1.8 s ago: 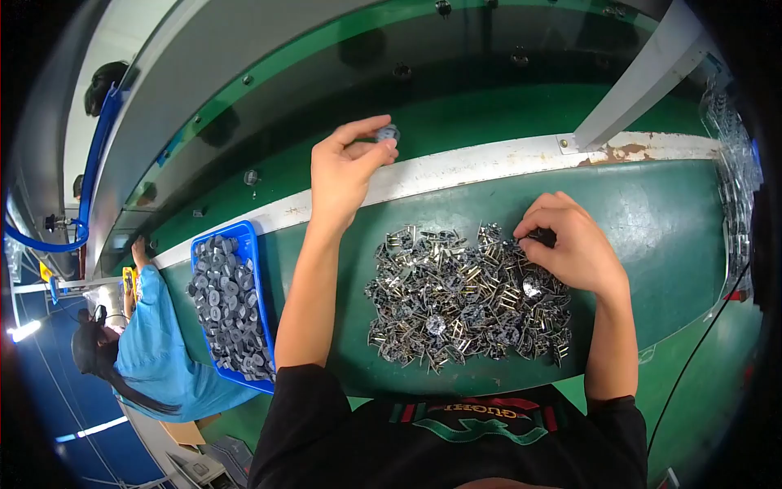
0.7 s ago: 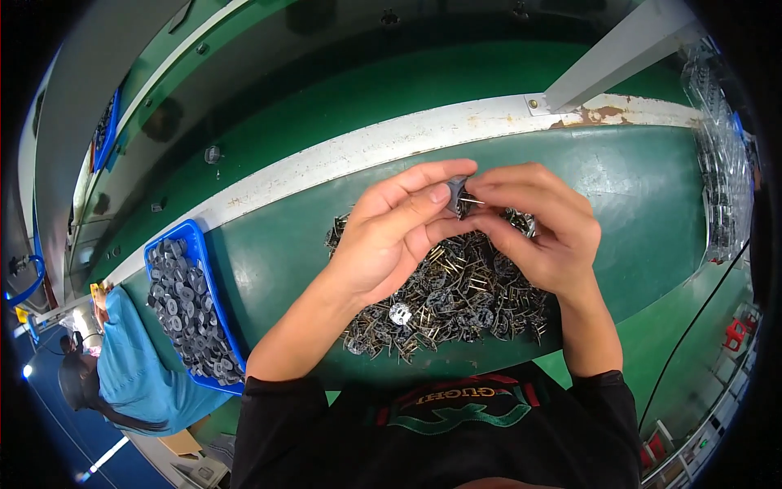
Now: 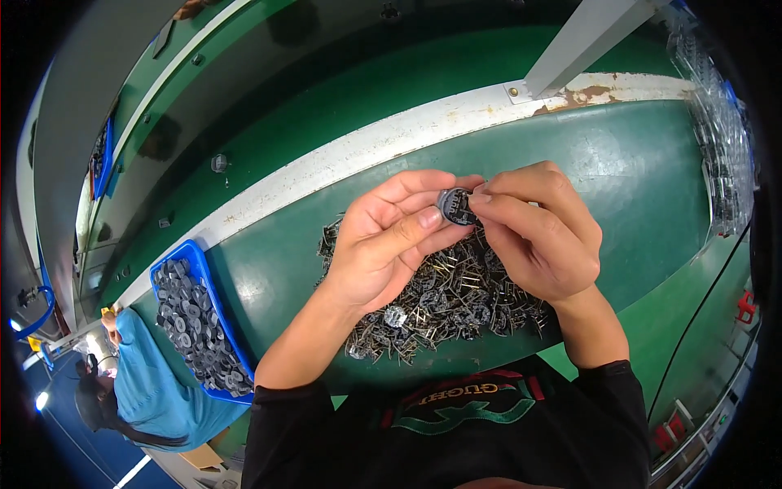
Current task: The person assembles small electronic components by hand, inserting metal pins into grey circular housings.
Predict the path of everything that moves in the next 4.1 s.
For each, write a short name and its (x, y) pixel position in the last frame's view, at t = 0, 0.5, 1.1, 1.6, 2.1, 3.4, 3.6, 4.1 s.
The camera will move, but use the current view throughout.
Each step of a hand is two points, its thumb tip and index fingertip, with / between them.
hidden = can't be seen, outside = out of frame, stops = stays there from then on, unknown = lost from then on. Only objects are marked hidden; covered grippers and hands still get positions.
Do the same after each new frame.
grey circular housing: (453, 205) (446, 203) (282, 64) (384, 20) stops
grey circular housing: (220, 163) (220, 163) (243, 144) (255, 134) (393, 184) (289, 113) (274, 114) (389, 64)
grey circular housing: (165, 221) (165, 221) (165, 221) (165, 221) (165, 221) (165, 221) (165, 221) (214, 172)
black disc with metal pins: (461, 207) (452, 205) (283, 64) (384, 18) stops
black disc with metal pins: hidden hidden hidden (481, 173) (466, 198) (290, 114) (273, 114) (390, 63)
left hand: (431, 215)/(454, 177) (433, 216)/(450, 176) (295, 59)/(290, 55) (273, 142)/(272, 117) (395, 203)/(407, 128) (303, 106)/(298, 89) (280, 101)/(277, 92) (234, 168)/(237, 144)
right hand: (477, 211)/(480, 194) (472, 212)/(465, 190) (493, 189)/(493, 177) (493, 170)/(494, 161) (478, 193)/(476, 179) (466, 191)/(454, 177) (456, 191)/(454, 180) (455, 194)/(455, 185)

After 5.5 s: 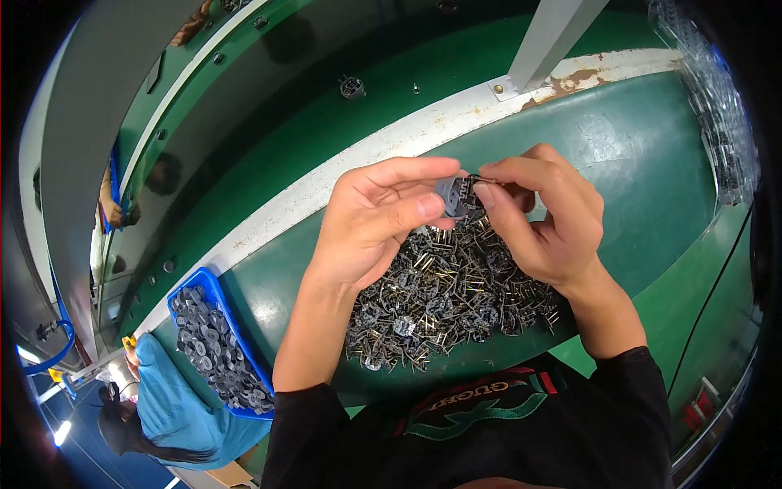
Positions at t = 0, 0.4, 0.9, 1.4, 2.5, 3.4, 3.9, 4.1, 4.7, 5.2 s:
grey circular housing: (451, 196) (439, 201) (439, 214) (433, 205) (284, 94) stops
grey circular housing: (169, 265) (169, 265) (169, 265) (169, 265) (169, 265) (357, 215) (451, 214) (455, 211) (427, 174) (250, 107)
black disc with metal pins: (469, 193) (451, 201) (441, 218) (434, 208) (284, 93) stops
black disc with metal pins: hidden hidden hidden hidden (476, 171) (466, 210) (458, 216) (457, 214) (425, 176) (251, 106)
left hand: (437, 211)/(449, 163) (455, 230)/(446, 173) (457, 239)/(448, 188) (451, 226)/(436, 181) (195, 176)/(183, 177) (381, 205)/(399, 160) (442, 233)/(446, 188) (443, 229)/(448, 187) (408, 176)/(407, 143) (247, 106)/(240, 106)
right hand: (478, 185)/(489, 174) (478, 190)/(489, 179) (474, 201)/(478, 187) (478, 212)/(477, 189) (478, 190)/(477, 180) (462, 212)/(464, 189) (468, 208)/(476, 194) (470, 210)/(474, 194) (461, 199)/(454, 173) (447, 224)/(461, 214)

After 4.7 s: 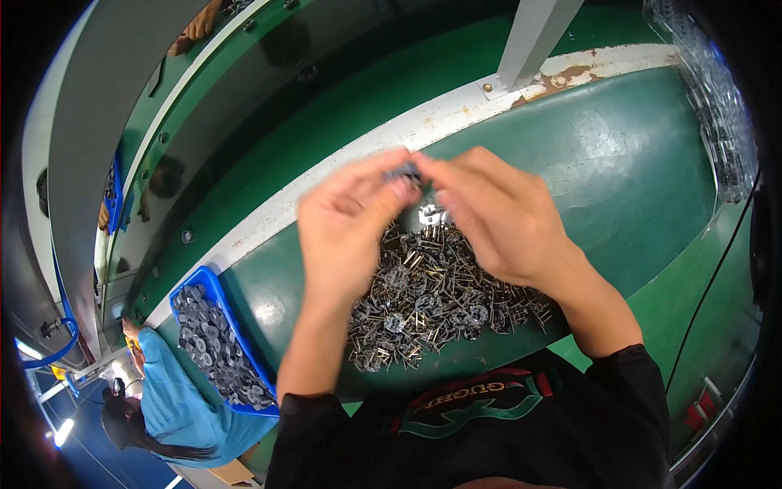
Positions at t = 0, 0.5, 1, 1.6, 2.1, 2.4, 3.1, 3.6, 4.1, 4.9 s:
grey circular housing: (404, 175) (246, 112) (297, 75) stops
grey circular housing: (187, 236) (187, 236) (211, 211) (281, 150) (440, 221) (444, 225) (414, 191) (336, 125) (289, 90) (289, 90)
grey circular housing: hidden (155, 264) (155, 264) (155, 264) (155, 264) (155, 264) (155, 264) (155, 264) (186, 251) (435, 176)
black disc with metal pins: (409, 177) (247, 111) (297, 74) stops
black disc with metal pins: hidden hidden (441, 210) (458, 204) (455, 221) (451, 229) (419, 192) (339, 126) (288, 89) (288, 89)
black disc with metal pins: hidden hidden hidden hidden hidden hidden hidden hidden (412, 226) (461, 171)
left hand: (395, 177)/(395, 145) (245, 110)/(239, 109) (208, 218)/(203, 212) (265, 173)/(252, 139) (405, 225)/(435, 187) (414, 230)/(442, 191) (406, 199)/(409, 167) (246, 121)/(242, 127) (197, 209)/(187, 203) (456, 189)/(460, 142)
right hand: (447, 199)/(439, 173) (438, 223)/(451, 213) (444, 225)/(457, 213) (452, 209)/(441, 189) (460, 219)/(452, 200) (460, 229)/(451, 210) (472, 197)/(440, 176) (469, 204)/(463, 198) (469, 205)/(448, 200) (477, 163)/(475, 148)

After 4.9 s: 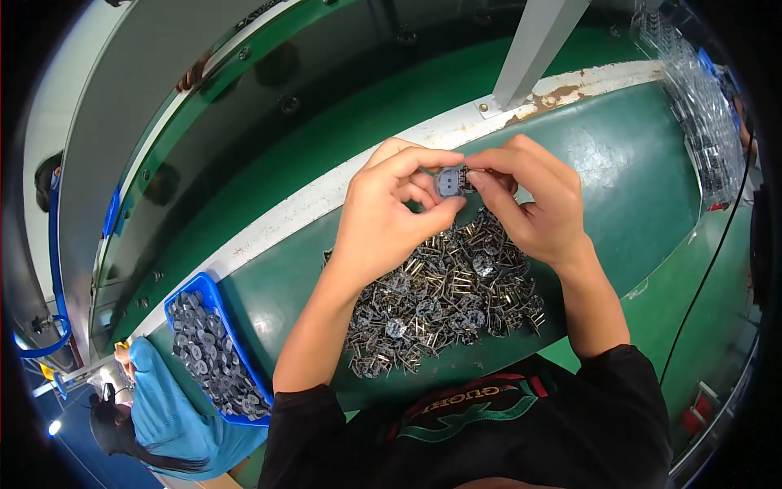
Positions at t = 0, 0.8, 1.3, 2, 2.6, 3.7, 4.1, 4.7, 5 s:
grey circular housing: (448, 182) (459, 187) (463, 191) (453, 195) (279, 128) (345, 66) stops
grey circular housing: (158, 275) (158, 275) (158, 275) (158, 275) (158, 275) (348, 202) (414, 238) (420, 250) (423, 259)
black disc with metal pins: (466, 181) (459, 191) (458, 197) (453, 196) (285, 124) (344, 65) stops
black disc with metal pins: hidden hidden hidden hidden hidden hidden (430, 221) (412, 251) (413, 261)
left hand: (456, 201)/(460, 158) (469, 214)/(446, 124) (468, 217)/(440, 118) (460, 217)/(434, 116) (281, 125)/(272, 110) (353, 213)/(333, 182) (431, 259)/(412, 209) (434, 270)/(420, 199) (436, 280)/(421, 195)
right hand: (476, 176)/(475, 163) (473, 189)/(474, 177) (473, 201)/(466, 182) (471, 200)/(444, 173) (485, 215)/(478, 203) (464, 206)/(446, 208) (453, 211)/(441, 204) (442, 242)/(431, 233) (441, 253)/(429, 243)

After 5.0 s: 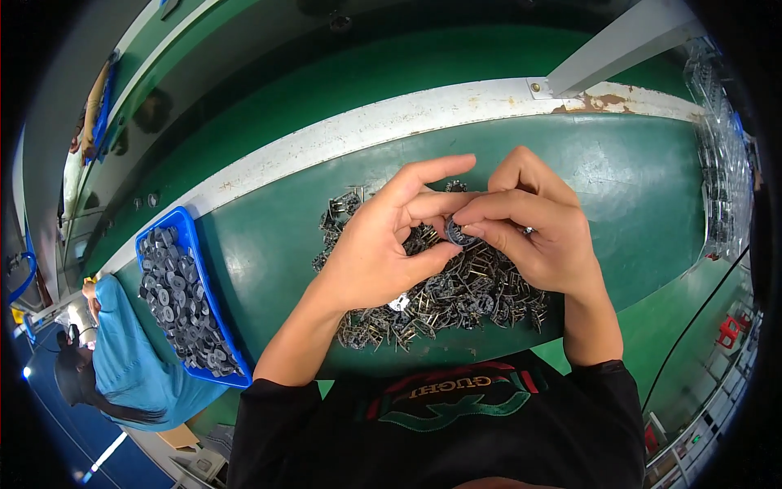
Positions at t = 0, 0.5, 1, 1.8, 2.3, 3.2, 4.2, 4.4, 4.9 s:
grey circular housing: (458, 230) (455, 234) (373, 87) outside stops
grey circular housing: (153, 199) (153, 199) (153, 199) (262, 142) (337, 117) (470, 198) (267, 88) (272, 77) (281, 57)
grey circular housing: (137, 203) (137, 203) (137, 203) (137, 203) (137, 203) (137, 203) (137, 203) (137, 203) (213, 132)
black disc with metal pins: (463, 231) (459, 235) (371, 87) outside stops
black disc with metal pins: hidden hidden hidden (471, 171) (491, 180) (463, 202) (269, 88) (272, 77) (281, 56)
left hand: (457, 255)/(460, 157) (456, 257)/(457, 162) (352, 101)/(356, 78) (197, 160)/(188, 159) (342, 117)/(352, 91) (468, 223)/(468, 162) (261, 86)/(259, 78) (245, 73)/(237, 69) (229, 133)/(215, 121)
right hand: (471, 226)/(465, 213) (460, 227)/(453, 212) (554, 158)/(542, 134) (480, 166)/(481, 162) (497, 170)/(496, 142) (482, 205)/(471, 185) (474, 188)/(464, 169) (437, 208)/(421, 182) (468, 185)/(455, 171)

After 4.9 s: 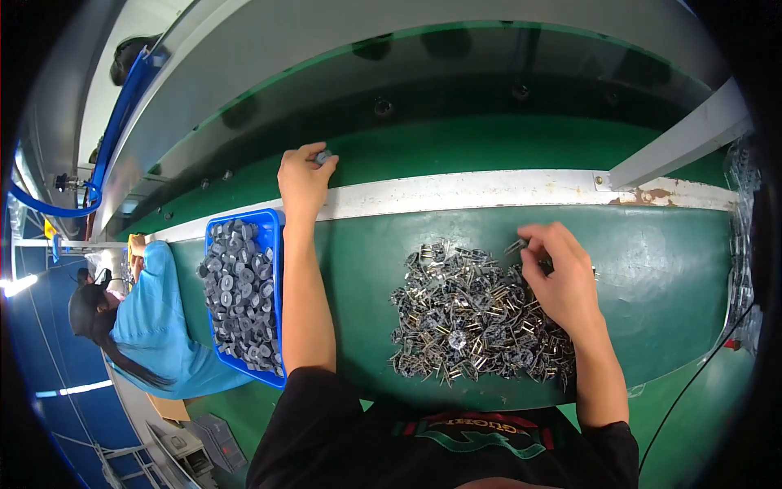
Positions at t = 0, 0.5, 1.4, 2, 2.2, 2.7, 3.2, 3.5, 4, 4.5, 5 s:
grey circular housing: (323, 156) (498, 215) (532, 227) (549, 258) (548, 258) (541, 262) (525, 222) (401, 124) (435, 115) stops
grey circular housing: (227, 175) (227, 175) (227, 175) (227, 175) (227, 175) (227, 175) (227, 175) (227, 175) (330, 185) (567, 234) (571, 261)
black disc with metal pins: (518, 246) (548, 252) (546, 254) (541, 266) (538, 265) (532, 265) (522, 223) (403, 124) (435, 113) stops
black disc with metal pins: hidden hidden hidden hidden hidden hidden hidden hidden (530, 268) (566, 251) (554, 265)
left hand: (329, 160)/(318, 146) (490, 240)/(504, 193) (512, 237)/(525, 209) (520, 278)/(528, 231) (518, 279)/(524, 232) (508, 277)/(515, 233) (501, 217)/(502, 185) (397, 119)/(392, 105) (308, 145)/(295, 144) (527, 256)/(554, 186) (547, 285)/(568, 220)
right hand: (529, 256)/(522, 243) (561, 251)/(543, 235) (551, 254)/(560, 246) (550, 260)/(560, 251) (547, 264)/(558, 255) (540, 267)/(549, 259) (546, 251)/(544, 234) (539, 266)/(535, 257) (546, 270)/(548, 261) (570, 250)/(579, 237) (558, 270)/(566, 254)

